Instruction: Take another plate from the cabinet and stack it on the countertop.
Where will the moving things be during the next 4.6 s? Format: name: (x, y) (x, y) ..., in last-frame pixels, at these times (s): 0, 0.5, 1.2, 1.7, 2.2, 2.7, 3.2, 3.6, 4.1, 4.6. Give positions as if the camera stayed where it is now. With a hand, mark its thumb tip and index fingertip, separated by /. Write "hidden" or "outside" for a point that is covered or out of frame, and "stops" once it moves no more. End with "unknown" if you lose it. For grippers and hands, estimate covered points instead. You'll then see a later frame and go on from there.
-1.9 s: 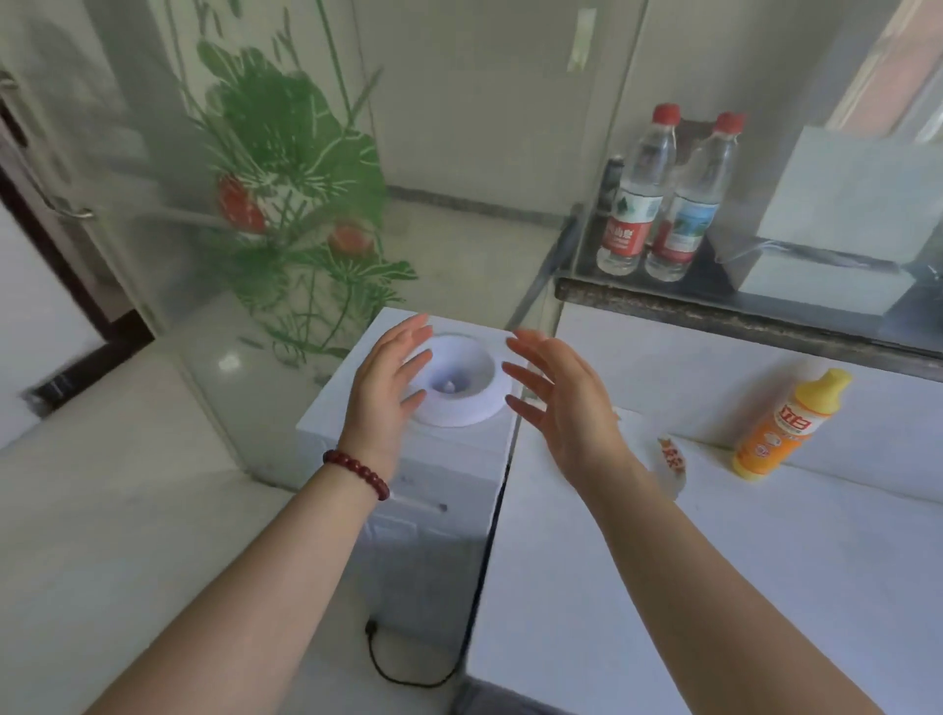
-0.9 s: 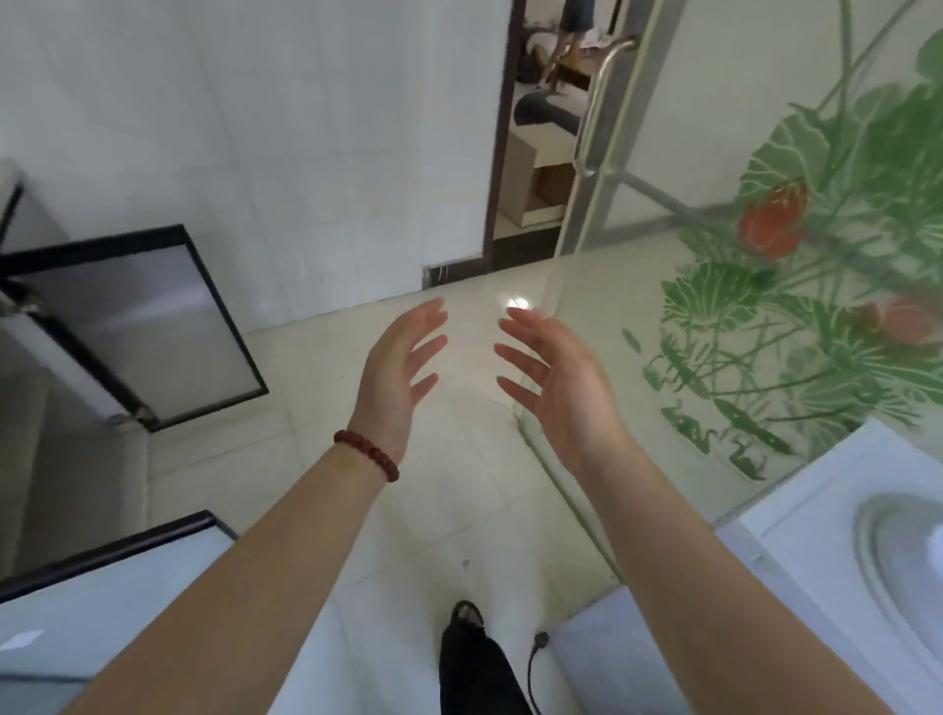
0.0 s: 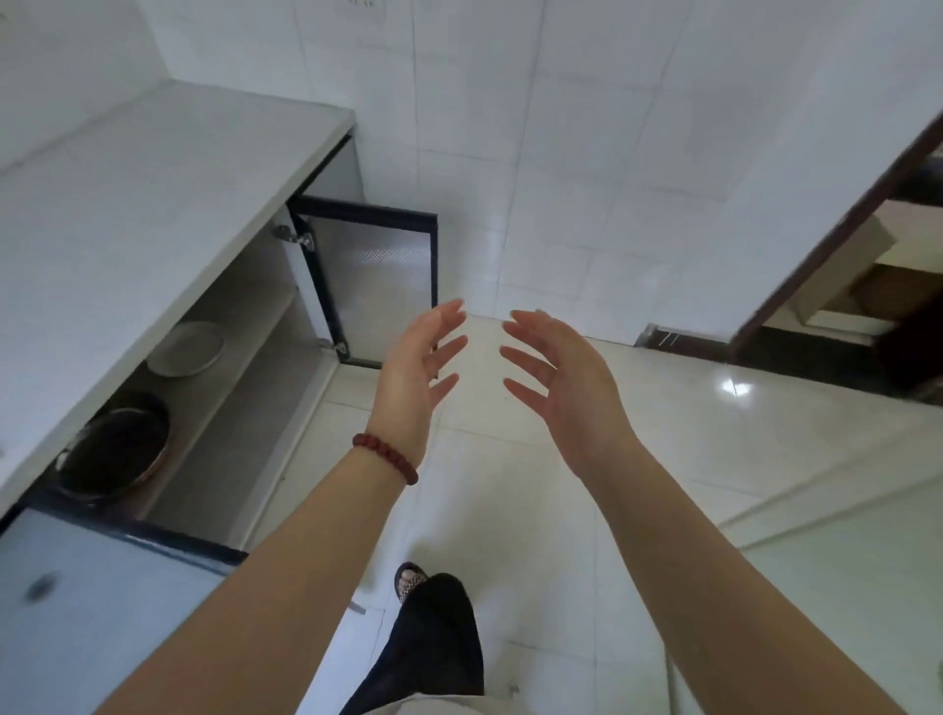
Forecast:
left hand: (444, 310)/(470, 304) (307, 172)/(329, 166) (224, 153)/(231, 147) (223, 189)/(227, 183) (246, 287)/(244, 275) (252, 343)/(242, 335) (224, 361)/(217, 354) (197, 361)/(192, 357) (180, 366)/(181, 361) (173, 366)/(176, 359)
right hand: (531, 317)/(512, 314) (370, 167)/(362, 176) (262, 131)/(250, 140) (252, 169)/(242, 178) (266, 255)/(259, 265) (267, 314)/(260, 323) (249, 323)/(241, 330) (239, 321)/(227, 328) (232, 320)/(221, 327) (231, 315)/(220, 322)

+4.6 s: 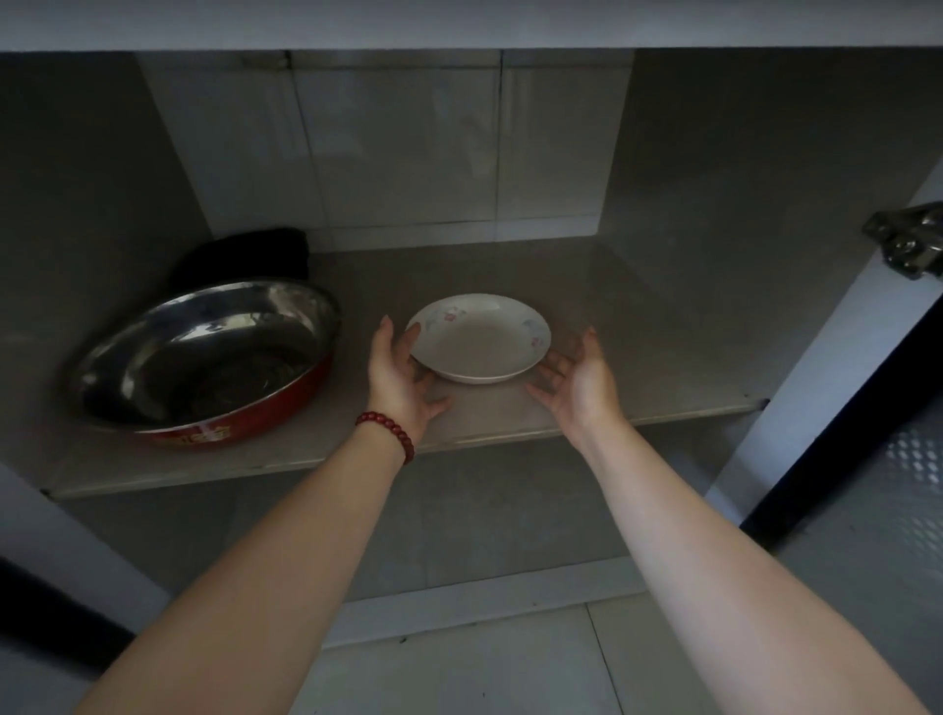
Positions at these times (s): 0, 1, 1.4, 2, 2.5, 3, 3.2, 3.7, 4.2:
white plate with small pink and blue flowers: (479, 338) (494, 383) (499, 389) (508, 396) (522, 391) hidden hidden hidden hidden
left hand: (389, 318)/(427, 321) (397, 355)/(429, 371) (388, 345)/(413, 364) (376, 336)/(408, 362) (252, 276)/(339, 358) unknown
right hand: (582, 333)/(560, 334) (606, 361)/(581, 364) (606, 357)/(581, 361) (622, 353)/(593, 360) (723, 311)/(665, 345) outside unknown

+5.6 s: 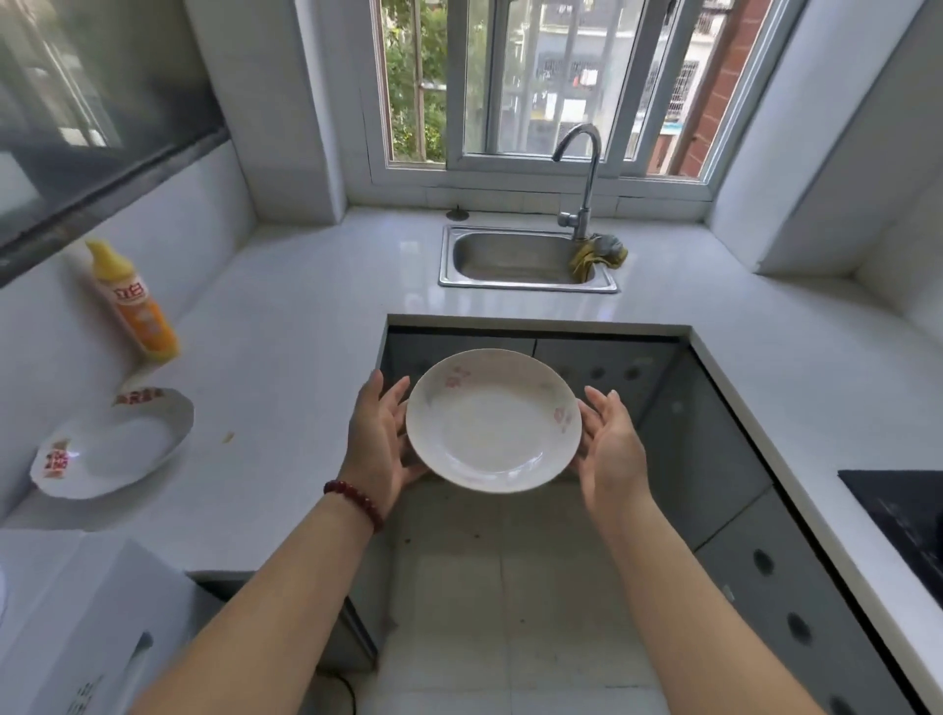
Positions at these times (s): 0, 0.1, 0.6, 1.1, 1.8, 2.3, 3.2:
white plate with small pink and blue flowers: (494, 420) (465, 399) (312, 332) (190, 356) (115, 387) (113, 406) (116, 414)
left hand: (382, 372)/(412, 379) (355, 354)/(387, 361) (199, 317)/(235, 327) (68, 368)/(90, 378) (5, 418)/(41, 392) (28, 442)/(59, 433) (26, 448)/(54, 446)
right hand: (605, 393)/(580, 384) (569, 369)/(547, 363) (379, 287)/(367, 293) (238, 304)/(228, 315) (150, 340)/(148, 355) (134, 354)/(130, 369) (132, 354)/(128, 369)

